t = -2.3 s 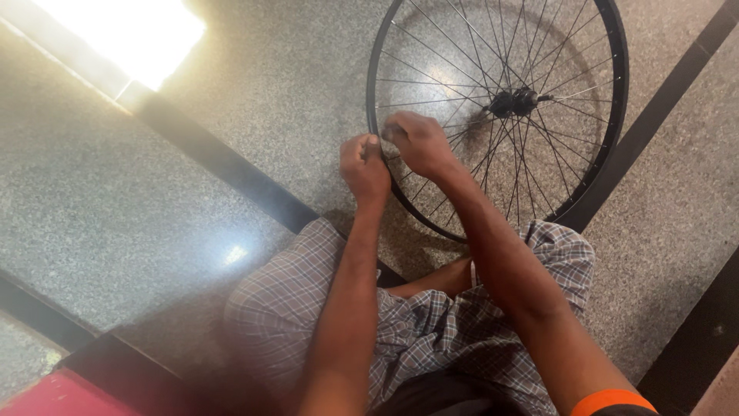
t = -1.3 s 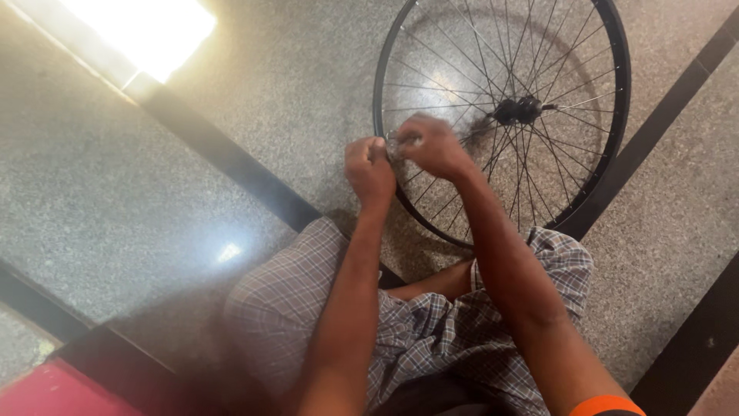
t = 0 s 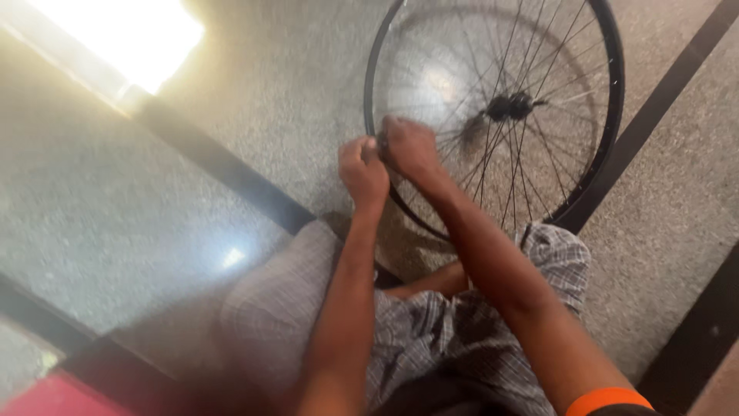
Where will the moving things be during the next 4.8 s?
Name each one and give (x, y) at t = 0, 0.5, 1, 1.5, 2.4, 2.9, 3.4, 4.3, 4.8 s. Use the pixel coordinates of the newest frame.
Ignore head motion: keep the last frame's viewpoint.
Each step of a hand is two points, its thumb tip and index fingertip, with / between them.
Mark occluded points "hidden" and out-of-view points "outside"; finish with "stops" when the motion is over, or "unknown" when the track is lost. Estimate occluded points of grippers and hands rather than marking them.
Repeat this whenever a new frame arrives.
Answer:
small round metal spoke wrench: (383, 141) (386, 146) (392, 141) (392, 137) (388, 136) (389, 138) (382, 138) (379, 139) (403, 125)
right hand: (378, 137)/(388, 135) (375, 141)/(382, 137) (390, 134)/(397, 143) (382, 138)/(394, 137) (380, 138)/(389, 137) (386, 138)/(384, 135) (385, 133)/(381, 128) (375, 139)/(385, 136) (393, 125)/(401, 123)

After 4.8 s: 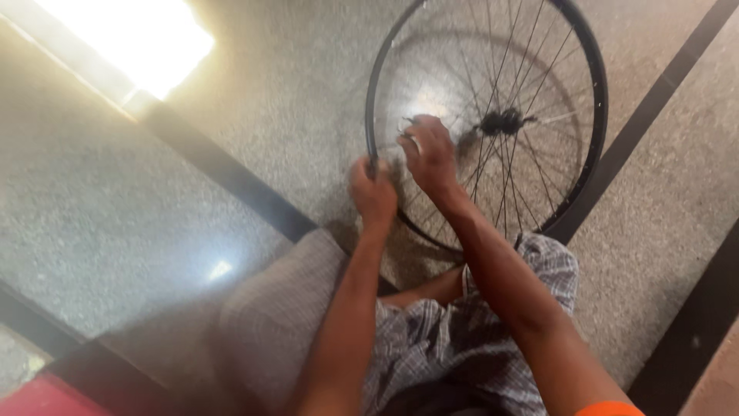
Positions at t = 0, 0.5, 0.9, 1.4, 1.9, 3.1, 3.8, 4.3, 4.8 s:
small round metal spoke wrench: (408, 139) (397, 150) (390, 151) (391, 151) (394, 155) (390, 158) (394, 156) (394, 160) (392, 152)
right hand: (399, 139)/(406, 137) (397, 146)/(397, 150) (390, 152)/(389, 147) (391, 158)/(395, 148) (389, 153)/(394, 150) (384, 162)/(391, 154) (392, 163)/(393, 146) (390, 164)/(394, 154) (384, 161)/(391, 152)

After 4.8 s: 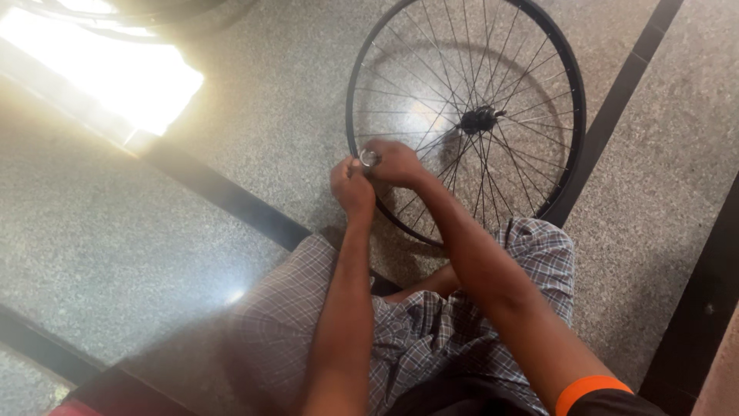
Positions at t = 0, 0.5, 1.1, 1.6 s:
small round metal spoke wrench: (368, 157) (367, 159) (386, 138) (369, 147)
right hand: (361, 166)/(367, 157) (363, 162)/(368, 155) (381, 149)/(387, 148) (367, 146)/(372, 149)

